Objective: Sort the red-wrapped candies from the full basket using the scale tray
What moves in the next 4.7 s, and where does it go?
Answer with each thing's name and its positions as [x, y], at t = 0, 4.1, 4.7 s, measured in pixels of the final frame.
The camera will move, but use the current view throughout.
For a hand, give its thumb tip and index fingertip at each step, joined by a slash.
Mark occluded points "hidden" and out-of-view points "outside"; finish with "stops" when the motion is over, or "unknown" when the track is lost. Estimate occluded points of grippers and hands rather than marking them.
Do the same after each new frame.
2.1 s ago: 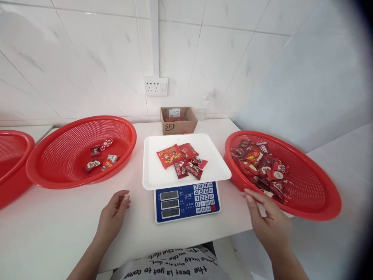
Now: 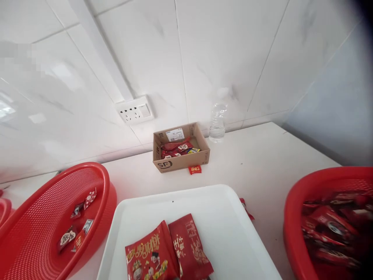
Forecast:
large orange-red snack packet: [152, 255] [152, 255] [139, 256]

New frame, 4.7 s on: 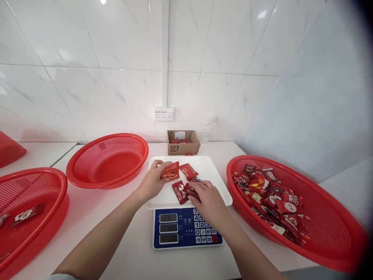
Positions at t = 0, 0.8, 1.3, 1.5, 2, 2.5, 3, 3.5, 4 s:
large orange-red snack packet: [170, 172] [115, 161] stops
dark red candy packet: [180, 192] [182, 196] [132, 185] [110, 180] [110, 180] [110, 180] hidden hidden hidden
large red candy packet: [188, 171] [188, 171] [189, 172] [186, 170] [178, 179] [173, 178] [146, 173] [126, 170] [126, 170]
small red and black candy: [196, 180] [196, 180] hidden hidden hidden hidden [197, 178] [191, 181] [184, 181]
left hand: [165, 175]/[170, 163] [179, 197]/[190, 196] [148, 161]/[149, 156] [170, 176]/[173, 166] [186, 175]/[181, 175] [175, 176]/[170, 173] [128, 156]/[123, 150] [185, 189]/[188, 180] [189, 184]/[192, 188]
right hand: [191, 194]/[186, 184] [199, 191]/[193, 188] [196, 179]/[193, 174] [188, 176]/[185, 170] [184, 169]/[187, 180] [185, 174]/[185, 181] [205, 181]/[199, 176] [191, 183]/[187, 176] [188, 176]/[185, 178]

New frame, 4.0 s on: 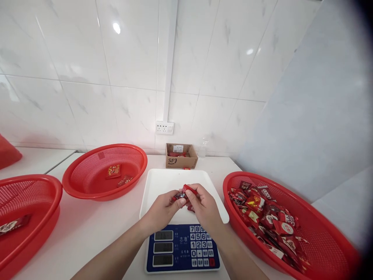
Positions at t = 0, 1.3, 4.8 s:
small red and black candy: [184, 194] [120, 181] hidden
dark red candy packet: [191, 208] [184, 209] hidden
left hand: [187, 198]/[189, 202] [185, 209]/[184, 214] [137, 198]/[138, 197]
right hand: [187, 189]/[183, 191] [181, 215]/[175, 202] [260, 191]/[259, 187]

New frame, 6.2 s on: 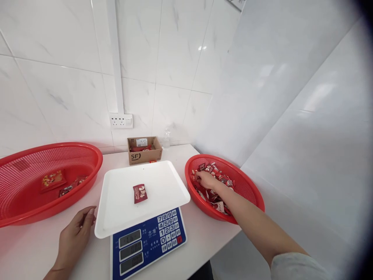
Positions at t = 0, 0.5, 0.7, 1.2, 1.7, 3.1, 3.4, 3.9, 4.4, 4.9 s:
handful of red candies: [196, 177] [178, 171] [159, 183] [155, 187] [154, 194] stops
right hand: [195, 177]/[195, 175] [176, 165]/[174, 161] [162, 170]/[158, 168] [148, 181]/[145, 176] [161, 184]/[156, 175] [205, 204]/[203, 199] [205, 203]/[204, 199] [204, 202]/[204, 199] stops

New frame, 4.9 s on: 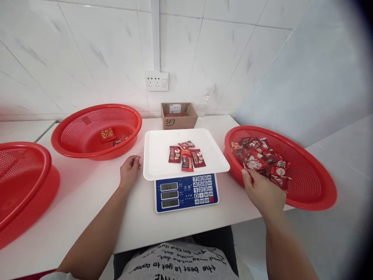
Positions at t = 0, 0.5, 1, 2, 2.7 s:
left hand: [139, 158]/[141, 159] [149, 148]/[150, 147] [182, 146]/[185, 150] [180, 150]/[188, 146] [193, 162]/[191, 142]
right hand: [245, 172]/[244, 172] [227, 164]/[223, 157] [199, 157]/[193, 152] [194, 151]/[186, 148] [192, 163]/[185, 155]

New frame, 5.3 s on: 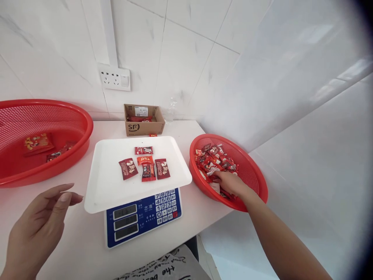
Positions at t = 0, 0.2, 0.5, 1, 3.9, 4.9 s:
red Sweet Sugar packet: hidden [221, 167] [205, 167] [201, 169] [105, 224] [89, 227]
small orange candy: [199, 152] [199, 152] [199, 152] [199, 152] [200, 154] [160, 153]

